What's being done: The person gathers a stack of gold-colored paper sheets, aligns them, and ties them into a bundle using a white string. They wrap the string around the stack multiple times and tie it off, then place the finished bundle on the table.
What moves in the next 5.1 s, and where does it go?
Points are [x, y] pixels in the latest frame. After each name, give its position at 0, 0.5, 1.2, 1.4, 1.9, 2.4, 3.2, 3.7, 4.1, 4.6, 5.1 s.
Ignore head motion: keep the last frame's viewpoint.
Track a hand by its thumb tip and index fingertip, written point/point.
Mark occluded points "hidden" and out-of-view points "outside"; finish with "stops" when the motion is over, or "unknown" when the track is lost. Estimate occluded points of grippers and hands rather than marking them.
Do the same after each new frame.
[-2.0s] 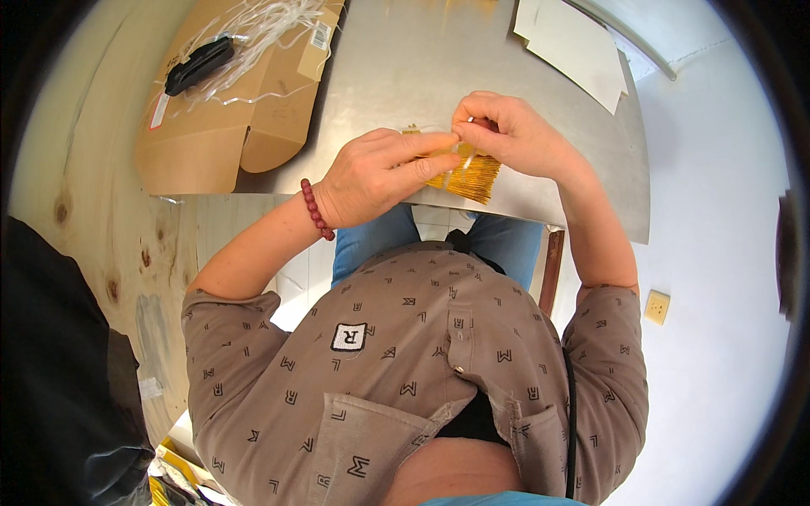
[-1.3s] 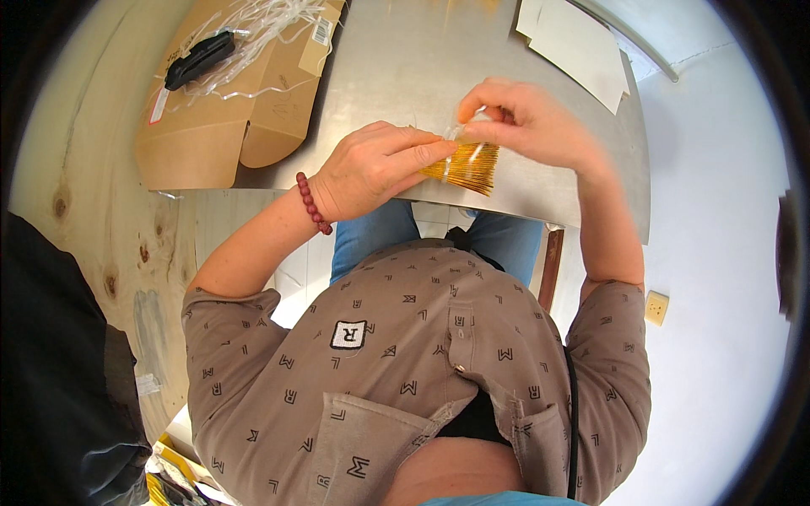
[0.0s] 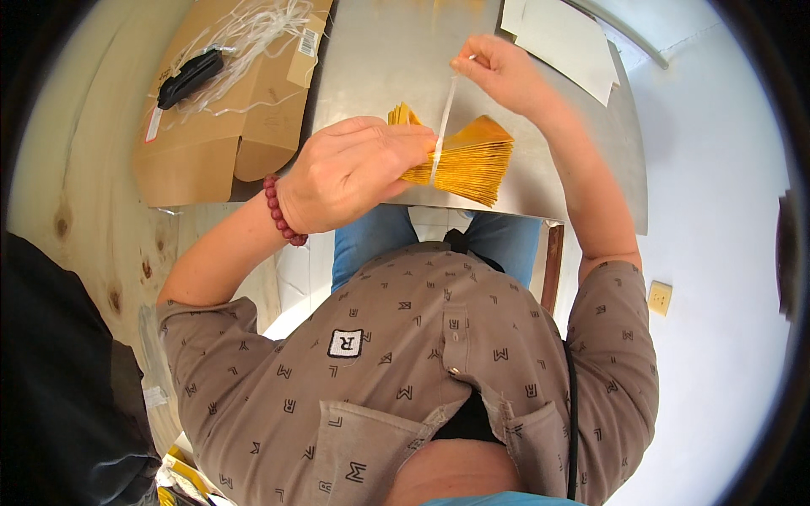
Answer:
stack of folded gold paper: [448, 158] [419, 97] [448, 121] [449, 124] [439, 84] [421, 73] [437, 72] [446, 77] [446, 80] [443, 79] [445, 70]
white string: [445, 121] [474, 87] [457, 97] [456, 99] [495, 106] [462, 96] [454, 70] [469, 67] [450, 74] [438, 81] [436, 68]
left hand: [405, 178]/[424, 148] [374, 113]/[402, 90] [388, 128]/[431, 115] [391, 131]/[436, 119] [408, 105]/[419, 60] [401, 81]/[399, 54] [421, 78]/[421, 56] [424, 79]/[432, 73] [427, 81]/[432, 77] [429, 78]/[434, 75] [432, 76]/[426, 62]
right hand: [456, 60]/[467, 63] [541, 99]/[546, 110] [513, 105]/[494, 77] [499, 109]/[483, 89] [508, 91]/[497, 81] [495, 118]/[488, 104] [470, 100]/[468, 88] [477, 92]/[478, 79] [469, 101]/[467, 88] [460, 100]/[458, 92] [451, 87]/[458, 88]

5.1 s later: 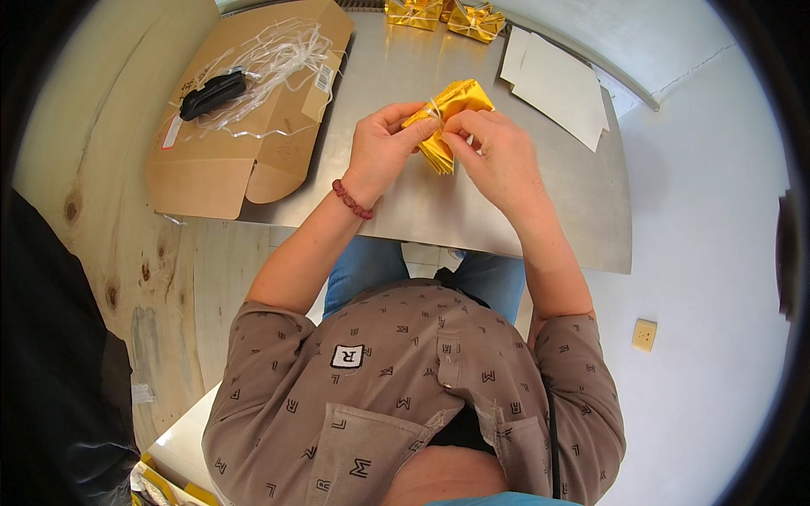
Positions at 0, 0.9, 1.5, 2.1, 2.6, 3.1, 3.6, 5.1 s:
stack of folded gold paper: [445, 116] [420, 126] [439, 122] [442, 112] [440, 111] [441, 111] [442, 118] [450, 138]
white string: [438, 115] [508, 114] [435, 125] [440, 120] [437, 117] [436, 111] [440, 115] [456, 125]
left hand: [434, 122]/[429, 108] [383, 124]/[401, 122] [431, 127]/[430, 110] [437, 125]/[427, 103] [434, 125]/[424, 102] [438, 125]/[425, 101] [441, 128]/[427, 107] [455, 134]/[440, 117]
right hand: [449, 133]/[456, 135] [593, 102]/[579, 98] [456, 145]/[457, 138] [453, 126]/[463, 129] [451, 127]/[462, 129] [453, 125]/[466, 116] [459, 126]/[469, 121] [464, 139]/[478, 127]

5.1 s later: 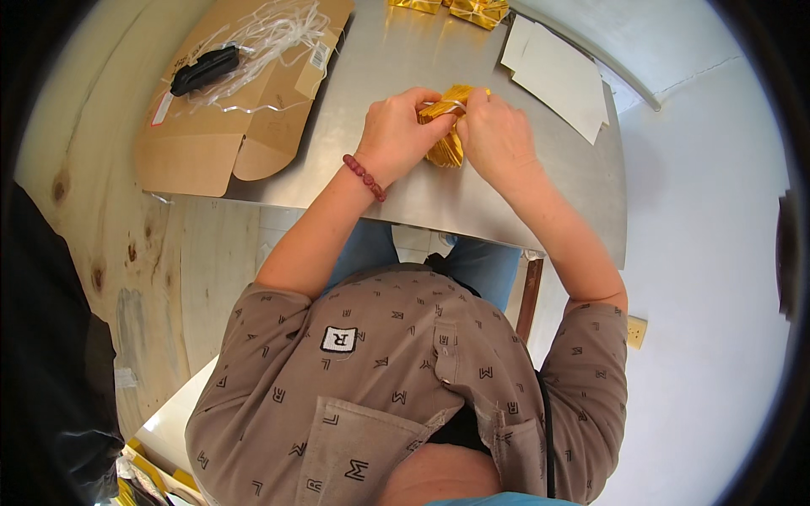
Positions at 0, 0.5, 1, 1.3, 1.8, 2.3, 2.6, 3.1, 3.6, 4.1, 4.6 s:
stack of folded gold paper: [447, 120] [446, 120] [454, 130] [457, 143] [455, 115] [464, 103] [467, 92] [466, 110] [469, 129] [470, 116] [451, 80]
white string: [453, 108] [457, 103] [470, 117] [473, 131] [469, 105] [486, 105] [478, 113] [455, 123] [466, 134] [465, 120] [447, 98]
left hand: [452, 116]/[437, 99] [445, 116]/[432, 101] [445, 124]/[440, 110] [448, 139]/[444, 122] [447, 115]/[441, 97] [441, 109]/[436, 84] [441, 113]/[427, 76] [436, 136]/[440, 87] [441, 153]/[456, 98] [447, 131]/[450, 91] [428, 103]/[421, 64]
right hand: [461, 122]/[476, 111] [468, 115]/[470, 104] [486, 111]/[481, 106] [490, 115]/[485, 100] [482, 128]/[475, 118] [526, 129]/[519, 121] [516, 144]/[510, 132] [493, 141]/[530, 76] [486, 149]/[496, 117] [486, 145]/[512, 102] [504, 131]/[530, 111]

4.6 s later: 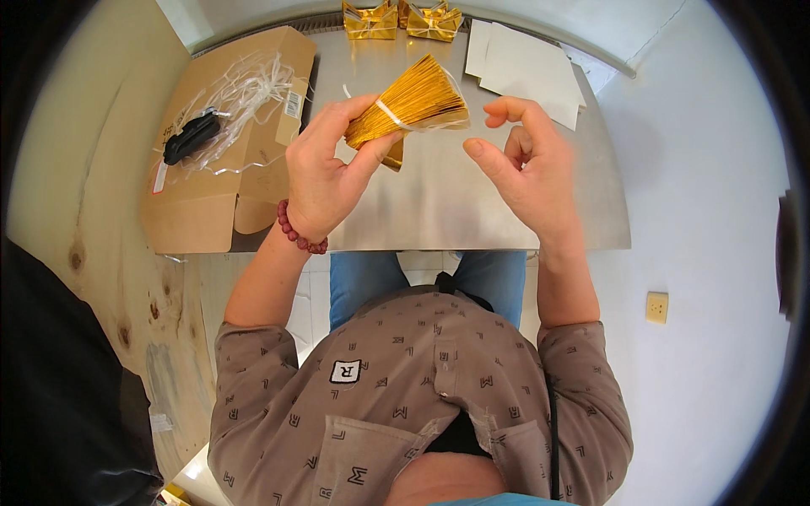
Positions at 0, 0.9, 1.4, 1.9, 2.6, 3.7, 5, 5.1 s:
stack of folded gold paper: [408, 108] [402, 106] [405, 105] [399, 124] [406, 132] [403, 114] [423, 129] [421, 128]
white string: [408, 125] [419, 121] [404, 132] [402, 145] [404, 135] [410, 119] [416, 127] [414, 128]
left hand: [392, 134]/[376, 100] [392, 130]/[377, 106] [385, 124]/[376, 106] [378, 155]/[364, 117] [408, 165]/[390, 111] [403, 133]/[386, 117] [401, 133]/[409, 139] [402, 137]/[409, 140]
right hand: [468, 144]/[491, 117] [522, 126]/[504, 146] [467, 154]/[449, 170] [447, 142]/[440, 64] [444, 128]/[438, 99] [475, 134]/[442, 166] [351, 239]/[365, 233] [354, 242]/[368, 236]

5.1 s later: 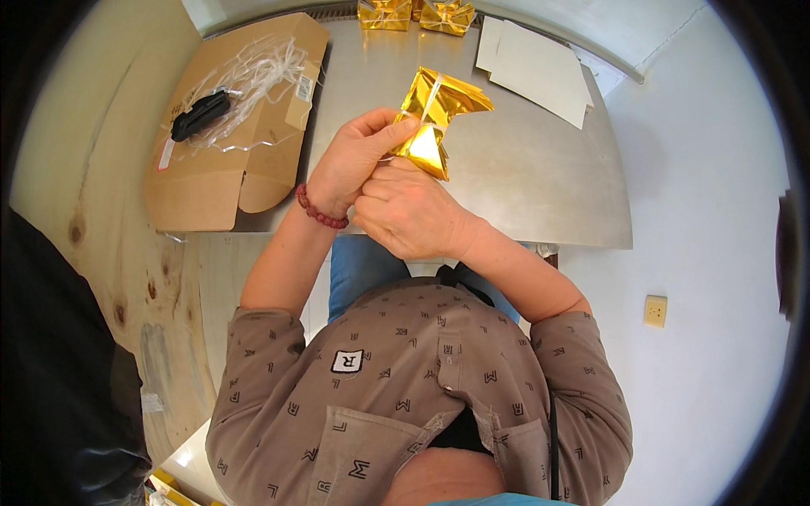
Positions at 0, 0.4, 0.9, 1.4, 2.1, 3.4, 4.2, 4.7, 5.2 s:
stack of folded gold paper: [432, 115] [425, 109] [447, 150] [452, 155] [453, 125] [449, 174] [462, 192] [463, 162] [425, 146]
white string: [425, 114] [413, 126] [420, 176] [422, 181] [455, 125] [437, 190] [443, 210] [427, 172] [414, 165]
left hand: [412, 122]/[419, 127] [407, 136]/[406, 116] [420, 184]/[421, 142] [423, 190]/[427, 143] [438, 145]/[423, 87] [413, 202]/[435, 145] [400, 206]/[416, 188] [376, 182]/[391, 159] [401, 167]/[424, 137]
right hand: [360, 224]/[374, 218] [397, 243]/[395, 203] [462, 170]/[474, 128] [473, 172]/[482, 129] [497, 114]/[478, 91] [454, 188]/[453, 155] [469, 207]/[465, 173] [469, 177]/[475, 145] [431, 178]/[453, 137]

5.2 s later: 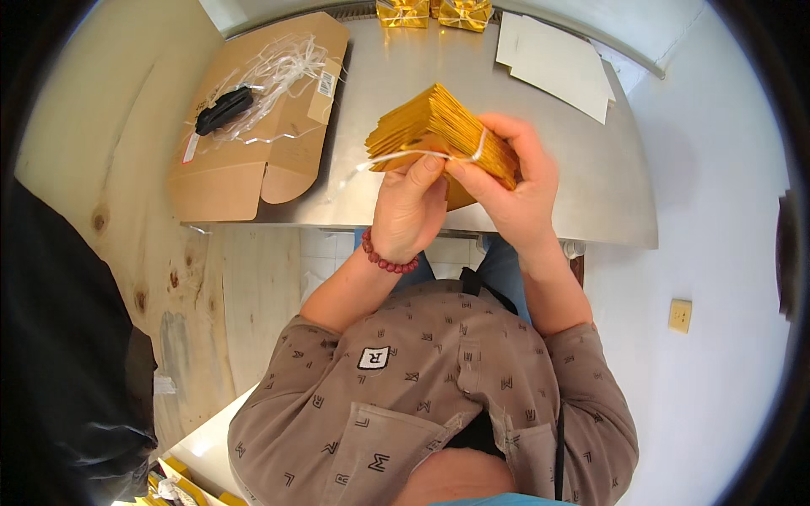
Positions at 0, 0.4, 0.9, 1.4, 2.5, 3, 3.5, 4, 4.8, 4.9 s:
stack of folded gold paper: [443, 135] [450, 168] [468, 311] [471, 321] [470, 323] [461, 321] [459, 311] [463, 311] [473, 313] [475, 315]
white string: [433, 154] [436, 195] [437, 310] [442, 320] [434, 332] [422, 338] [427, 336] [434, 335] stops
left hand: [420, 156]/[443, 128] [417, 168]/[454, 149] [449, 298]/[480, 277] [463, 308]/[485, 278] [449, 321]/[474, 295] [446, 284]/[467, 271] [448, 300]/[478, 273] [451, 313]/[479, 285] [464, 320]/[483, 292] [466, 318]/[484, 291]
right hand: [450, 167]/[471, 126] [474, 228]/[492, 159] [473, 321]/[445, 269] [474, 326]/[441, 288] [492, 338]/[450, 274] [491, 340]/[451, 284] [488, 327]/[484, 291] [497, 322]/[494, 303] [498, 343]/[482, 287] [497, 346]/[474, 286]

